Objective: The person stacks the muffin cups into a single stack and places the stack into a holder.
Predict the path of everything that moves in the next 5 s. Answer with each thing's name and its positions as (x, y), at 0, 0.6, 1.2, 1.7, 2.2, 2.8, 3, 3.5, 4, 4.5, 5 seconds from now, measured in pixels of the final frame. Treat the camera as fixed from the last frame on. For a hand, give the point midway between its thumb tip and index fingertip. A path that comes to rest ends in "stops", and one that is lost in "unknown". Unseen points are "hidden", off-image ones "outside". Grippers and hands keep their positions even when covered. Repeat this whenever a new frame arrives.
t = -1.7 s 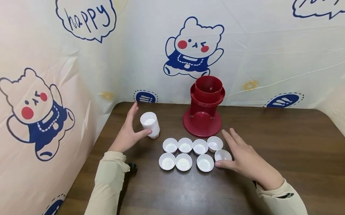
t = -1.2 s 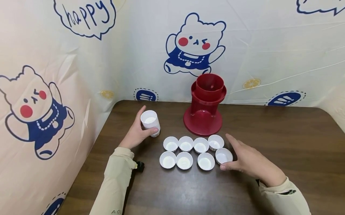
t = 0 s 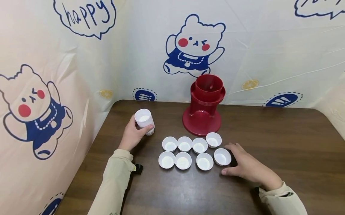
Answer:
white muffin cup: (222, 157) (222, 158) (221, 157) (221, 157) (220, 154) (219, 147) (214, 141) (193, 131) (178, 118) (162, 114) (153, 113)
right hand: (218, 160) (214, 158) (215, 156) (215, 158) (215, 153) (213, 147) (208, 140) (189, 131) (173, 118) (156, 114) (148, 113)

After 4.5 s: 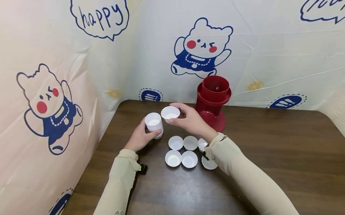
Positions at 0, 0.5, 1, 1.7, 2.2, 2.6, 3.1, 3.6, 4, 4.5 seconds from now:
white muffin cup: (170, 113) (162, 113) (154, 112) (153, 119) (153, 119) hidden hidden hidden hidden hidden
right hand: (164, 113) (156, 113) (148, 112) (147, 118) (149, 118) (164, 111) (207, 125) (220, 138) (216, 138) (215, 138)

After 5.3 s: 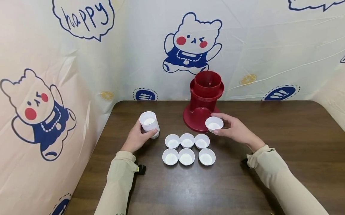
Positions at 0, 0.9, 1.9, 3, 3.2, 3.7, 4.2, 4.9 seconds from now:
white muffin cup: (214, 124) (193, 119) (163, 112) (148, 114) (148, 116) (149, 118) hidden hidden
right hand: (208, 124) (187, 119) (156, 111) (141, 113) (142, 115) (143, 117) (166, 113) (202, 136)

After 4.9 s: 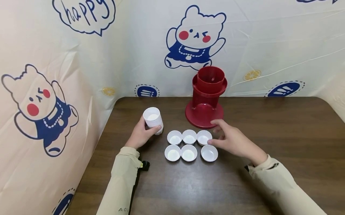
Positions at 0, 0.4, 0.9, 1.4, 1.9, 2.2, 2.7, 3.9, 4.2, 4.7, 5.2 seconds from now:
white muffin cup: (209, 153) (209, 153) (210, 153) (212, 153) (212, 152) (214, 149) (210, 143) (197, 124) (190, 119) (176, 111) (162, 108)
right hand: (205, 133) (208, 153) (204, 153) (205, 152) (205, 151) (206, 148) (204, 142) (191, 124) (183, 118) (169, 110) (156, 107)

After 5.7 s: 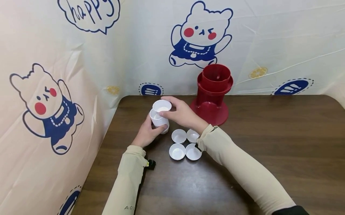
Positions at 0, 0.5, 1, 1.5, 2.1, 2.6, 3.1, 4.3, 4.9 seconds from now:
white muffin cup: (162, 107) (157, 110) (158, 113) hidden hidden hidden hidden hidden hidden
white muffin cup: (211, 137) (211, 137) (211, 137) (211, 137) (211, 137) (211, 137) (212, 137) (215, 130) (211, 127)
right hand: (155, 106) (150, 109) (152, 112) (166, 113) (199, 123) (204, 136) (205, 137) (205, 129) (202, 125)

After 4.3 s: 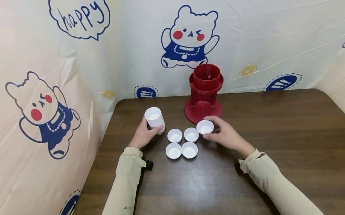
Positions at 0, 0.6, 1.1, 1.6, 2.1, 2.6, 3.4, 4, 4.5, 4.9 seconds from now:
white muffin cup: (205, 127) (201, 124) (195, 121) (186, 120) (177, 114) (165, 108) (154, 108) (152, 112) (153, 113) hidden
right hand: (199, 128) (195, 123) (189, 121) (180, 120) (171, 114) (159, 108) (148, 107) (147, 111) (148, 114) (156, 114)

